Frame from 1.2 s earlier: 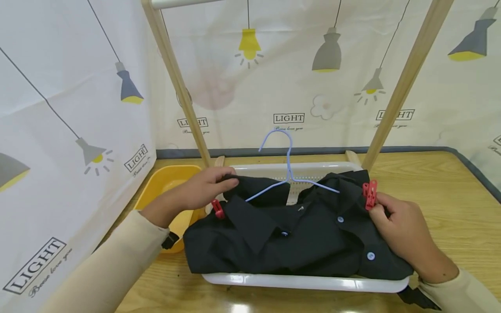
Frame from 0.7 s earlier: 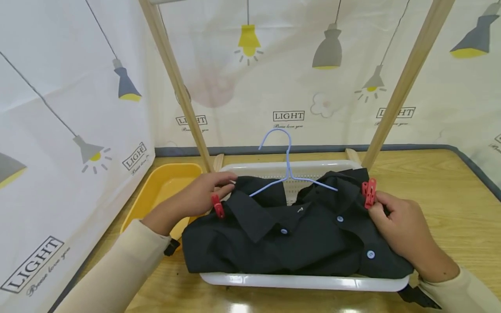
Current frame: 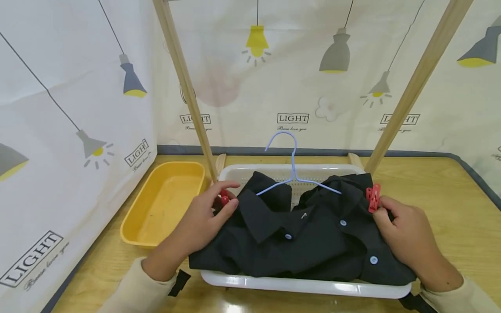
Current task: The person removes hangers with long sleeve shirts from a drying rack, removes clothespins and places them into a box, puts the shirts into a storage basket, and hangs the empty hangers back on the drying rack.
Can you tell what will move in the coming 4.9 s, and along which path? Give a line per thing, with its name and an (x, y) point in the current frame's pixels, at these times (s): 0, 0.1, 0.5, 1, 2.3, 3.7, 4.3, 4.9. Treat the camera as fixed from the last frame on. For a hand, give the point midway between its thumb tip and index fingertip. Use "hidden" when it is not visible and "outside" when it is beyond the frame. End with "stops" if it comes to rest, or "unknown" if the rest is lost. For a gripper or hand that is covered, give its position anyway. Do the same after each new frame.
red clothespin: (225, 198) (227, 198) (230, 198) (232, 196) (234, 198) hidden hidden (237, 211)
left hand: (240, 191) (241, 192) (244, 194) (246, 192) (242, 198) stops
right hand: (372, 208) (372, 203) (359, 189) (340, 196) stops

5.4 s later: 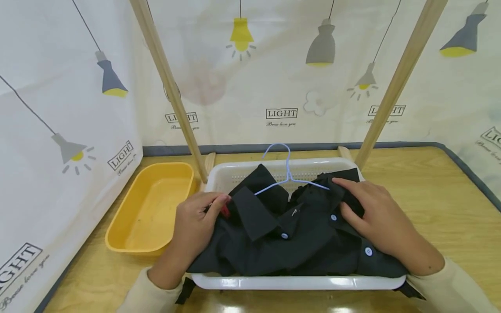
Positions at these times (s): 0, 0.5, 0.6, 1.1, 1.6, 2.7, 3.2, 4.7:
red clothespin: (225, 210) (222, 207) (223, 207) (220, 206) (218, 207) (189, 182) (166, 192) (167, 220)
left hand: (230, 197) (227, 195) (227, 194) (227, 194) (225, 194) (205, 179) (183, 189) (178, 219)

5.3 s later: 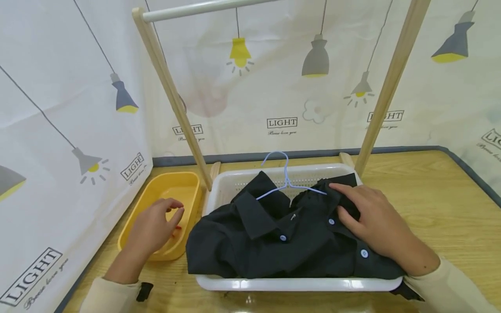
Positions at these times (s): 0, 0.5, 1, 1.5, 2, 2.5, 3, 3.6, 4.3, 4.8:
black long sleeve shirt: (294, 233) (294, 233) (294, 233) (297, 234) (299, 234) (302, 231) (304, 234) (303, 235) stops
left hand: (189, 207) (223, 196) (260, 188) (288, 191) (309, 187) (330, 183) (344, 187) (346, 189) (346, 188) (352, 190)
right hand: (330, 195) (330, 195) (335, 191) (350, 193) (352, 197) (354, 199) (357, 198) stops

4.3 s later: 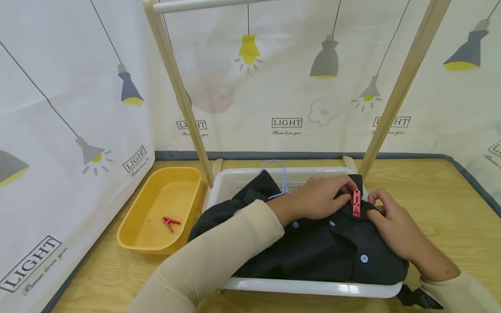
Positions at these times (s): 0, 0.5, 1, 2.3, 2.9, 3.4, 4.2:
left hand: (349, 192) (355, 194) (360, 192) (361, 197) (360, 196) stops

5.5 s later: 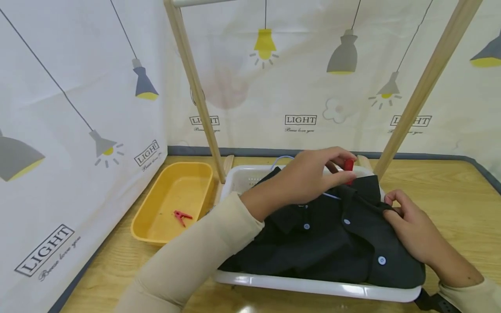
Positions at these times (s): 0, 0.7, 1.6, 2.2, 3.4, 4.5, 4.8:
red clothespin: (348, 168) (294, 155) (203, 173) (189, 194) (187, 208) stops
left hand: (351, 169) (297, 159) (215, 176) (199, 195) (204, 194) (263, 198) (262, 200)

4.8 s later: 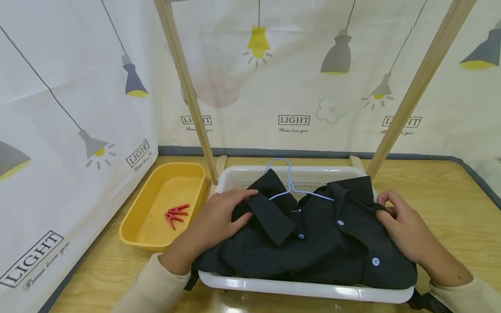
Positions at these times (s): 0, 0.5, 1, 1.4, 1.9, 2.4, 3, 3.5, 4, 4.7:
left hand: (256, 201) (256, 202) (256, 202) (255, 202) (259, 202) (254, 205) (250, 206) (257, 211) (252, 205) (250, 205)
right hand: (371, 203) (371, 193) (361, 193) (336, 203) (332, 204) (333, 203) (339, 198) stops

